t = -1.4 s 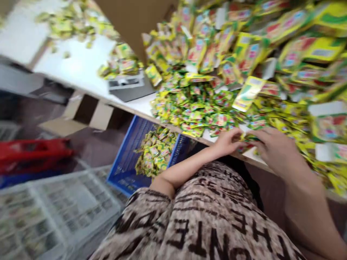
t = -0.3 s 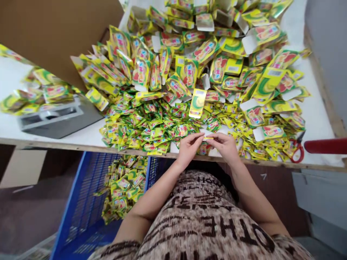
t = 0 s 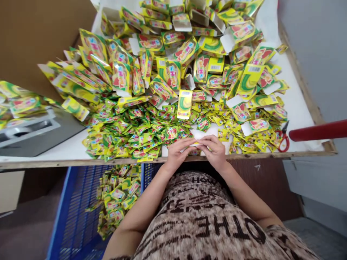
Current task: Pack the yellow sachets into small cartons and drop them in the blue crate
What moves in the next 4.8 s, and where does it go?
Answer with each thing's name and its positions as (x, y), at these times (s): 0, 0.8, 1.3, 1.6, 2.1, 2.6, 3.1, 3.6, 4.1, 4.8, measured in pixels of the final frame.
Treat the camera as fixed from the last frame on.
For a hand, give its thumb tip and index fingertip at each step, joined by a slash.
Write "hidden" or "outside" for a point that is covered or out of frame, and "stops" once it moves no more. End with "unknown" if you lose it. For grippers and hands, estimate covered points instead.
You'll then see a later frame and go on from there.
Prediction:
small yellow-green carton: (195, 148) (200, 152) (190, 153) (127, 192) hidden hidden hidden hidden hidden hidden
small yellow-green carton: (185, 104) (185, 104) (185, 104) (185, 104) (185, 104) (188, 104) (194, 103) (201, 144) (200, 146) (199, 146)
bunch of yellow sachets: hidden hidden hidden hidden (216, 140) (212, 153) (216, 147) (207, 135) (204, 133) hidden
left hand: (195, 149)/(197, 143) (196, 156)/(200, 151) (191, 156)/(194, 147) (135, 192)/(133, 190) (178, 147)/(180, 145) (186, 102)/(189, 92) (196, 109)/(196, 102) (200, 145)/(200, 142) (205, 149)/(201, 143) (199, 142)/(199, 137)
right hand: (199, 146)/(197, 143) (202, 158)/(198, 153) (199, 126)/(206, 124) (230, 131)/(235, 128) (218, 146)/(215, 139) (219, 158)/(211, 155) (218, 148)/(215, 145) (210, 138)/(204, 136) (202, 142)/(202, 145) (204, 141)/(200, 140)

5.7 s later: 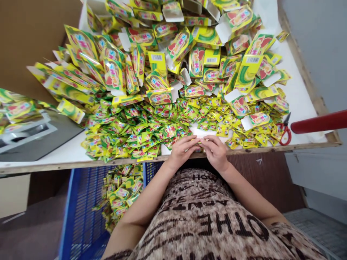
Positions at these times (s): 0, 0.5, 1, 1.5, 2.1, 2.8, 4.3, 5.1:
small yellow-green carton: (198, 145) (148, 192) hidden hidden hidden hidden hidden hidden
small yellow-green carton: (161, 97) (161, 97) (161, 97) (161, 97) (161, 97) (155, 89) (195, 145) (195, 147)
bunch of yellow sachets: hidden (215, 138) (212, 136) (210, 133) (206, 129) (204, 150) (198, 137) hidden
left hand: (198, 147)/(201, 140) (157, 181)/(160, 178) (148, 176)/(151, 173) (205, 137)/(205, 129) (206, 129)/(201, 130) (167, 100)/(168, 90) (199, 146)/(198, 141) (195, 147)/(199, 140)
right hand: (203, 145)/(199, 142) (214, 142)/(215, 135) unknown

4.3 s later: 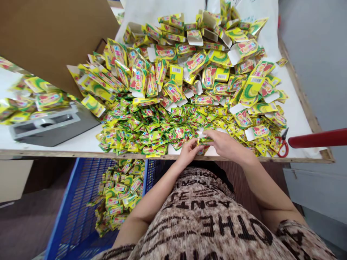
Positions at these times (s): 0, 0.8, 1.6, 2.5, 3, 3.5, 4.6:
small yellow-green carton: (201, 147) (201, 148) (201, 146) (197, 146) (111, 203) hidden hidden
small yellow-green carton: (146, 101) (146, 101) (146, 101) (146, 101) (146, 101) (146, 101) (199, 145)
bunch of yellow sachets: hidden hidden hidden (229, 150) (203, 146) (210, 130) (216, 147)
left hand: (205, 147)/(204, 143) (201, 148)/(205, 143) (199, 140)/(199, 136) (198, 146)/(200, 139) (117, 200)/(116, 202) (93, 140)/(94, 133) (200, 144)/(199, 143)
right hand: (208, 142)/(203, 140) (207, 146)/(205, 144) (203, 140)/(201, 137) (224, 150)/(229, 148) (200, 150)/(203, 146) (208, 127)/(211, 126) (213, 147)/(216, 140)

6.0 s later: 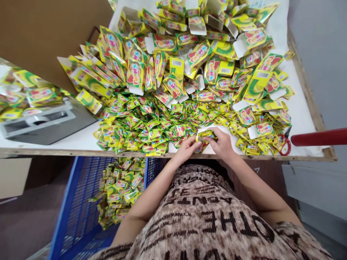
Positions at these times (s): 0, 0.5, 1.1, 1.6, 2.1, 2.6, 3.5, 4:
small yellow-green carton: (201, 144) (200, 143) (198, 143) (198, 146) (199, 143) (199, 146) (195, 145) (108, 193)
bunch of yellow sachets: (207, 135) (206, 136) (198, 137) hidden hidden hidden hidden hidden
bunch of yellow sachets: hidden hidden hidden hidden hidden hidden (220, 124) (181, 128)
left hand: (203, 143)/(205, 141) (199, 142)/(201, 138) (198, 142)/(202, 137) (200, 144)/(203, 137) (199, 137)/(199, 135) (199, 146)/(201, 142) (199, 148)/(205, 142) (113, 183)/(107, 180)
right hand: (205, 139)/(205, 134) (204, 139)/(203, 135) (202, 140)/(199, 140) (202, 142)/(201, 141) (200, 139)/(200, 137) (207, 141)/(202, 139) (215, 124)/(217, 120) (181, 133)/(180, 127)

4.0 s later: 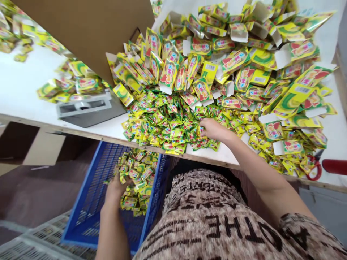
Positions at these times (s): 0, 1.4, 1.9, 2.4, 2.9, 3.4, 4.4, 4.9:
small yellow-green carton: (202, 90) (222, 148) (221, 151) (221, 153) (222, 151) (221, 150) (208, 152) hidden
bunch of yellow sachets: (201, 131) (228, 138) (226, 142) hidden hidden hidden hidden hidden
bunch of yellow sachets: hidden hidden hidden hidden hidden hidden (227, 135) (239, 143)
left hand: (131, 172)/(125, 168) (227, 146)/(223, 142) (226, 151)/(224, 146) (221, 147)/(224, 147) (223, 147)/(221, 141) (225, 145)/(225, 142) (210, 148)/(210, 140) unknown
right hand: (200, 136)/(200, 130) (229, 141)/(226, 138) (226, 145)/(223, 142) (232, 150)/(229, 146) (227, 148)/(223, 143) (226, 145)/(226, 144) (224, 137)/(226, 129) (237, 146)/(238, 140)

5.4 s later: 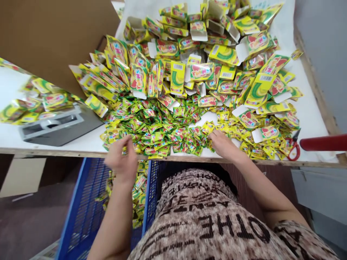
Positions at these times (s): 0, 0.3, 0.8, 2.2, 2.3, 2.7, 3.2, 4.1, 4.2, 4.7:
small yellow-green carton: (202, 72) (202, 72) (207, 71) (210, 147) stops
bunch of yellow sachets: (210, 134) (222, 145) (221, 150) (232, 137) (227, 137) (216, 138) (210, 137) hidden hidden hidden
left hand: (157, 141)/(160, 131) (203, 97)/(208, 88) (203, 90)/(198, 78) (207, 149)/(210, 143) (208, 149)/(212, 143) (207, 149)/(210, 143) (213, 145)/(215, 142) (210, 145)/(215, 142) (211, 146)/(214, 141) (209, 142)/(210, 139)
right hand: (215, 142)/(209, 140) (220, 148)/(221, 143) (218, 151)/(218, 145) (226, 144)/(230, 136) (226, 142)/(228, 135) (219, 140)/(216, 139) (211, 140)/(206, 137) (217, 145)/(214, 143) (214, 146)/(211, 143) (213, 142)/(212, 141)

